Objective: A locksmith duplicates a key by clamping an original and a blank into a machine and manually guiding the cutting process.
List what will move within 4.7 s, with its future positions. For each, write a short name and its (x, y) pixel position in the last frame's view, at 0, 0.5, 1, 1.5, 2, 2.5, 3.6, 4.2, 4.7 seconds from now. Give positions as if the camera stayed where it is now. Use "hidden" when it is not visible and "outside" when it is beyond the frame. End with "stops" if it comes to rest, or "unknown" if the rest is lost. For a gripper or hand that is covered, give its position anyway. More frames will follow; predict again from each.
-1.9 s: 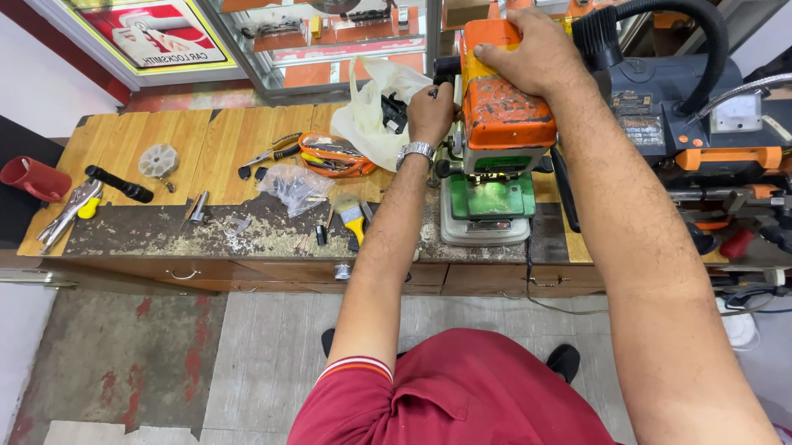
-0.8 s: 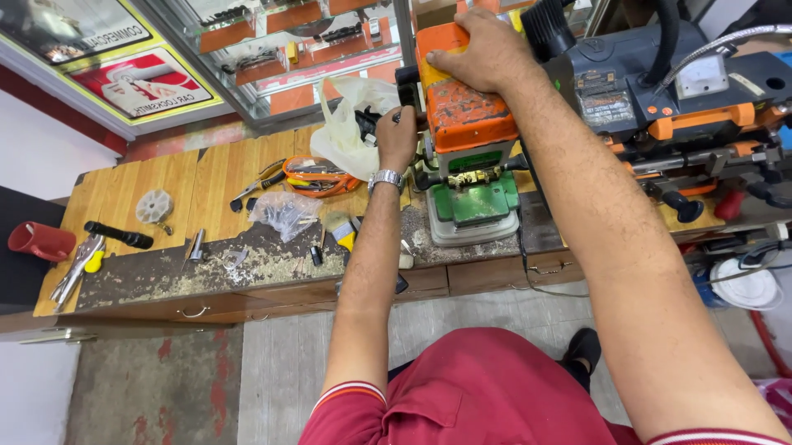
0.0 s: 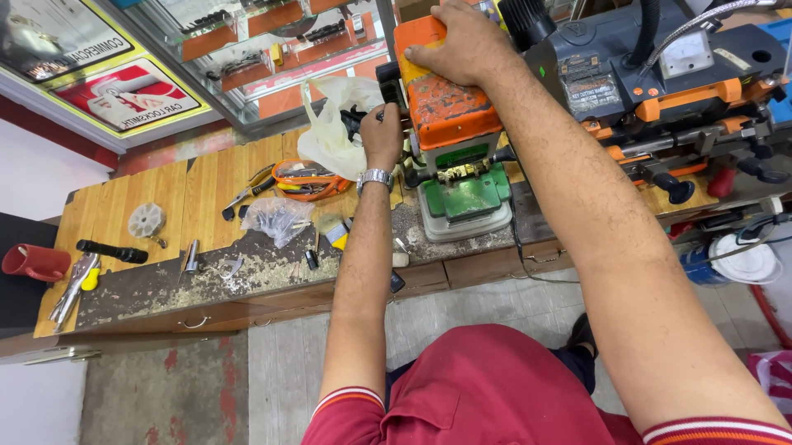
black key machine lever handle: (381, 116) (380, 106) (380, 103) (381, 101) (381, 100) (379, 102) (379, 114) (380, 102) (378, 105)

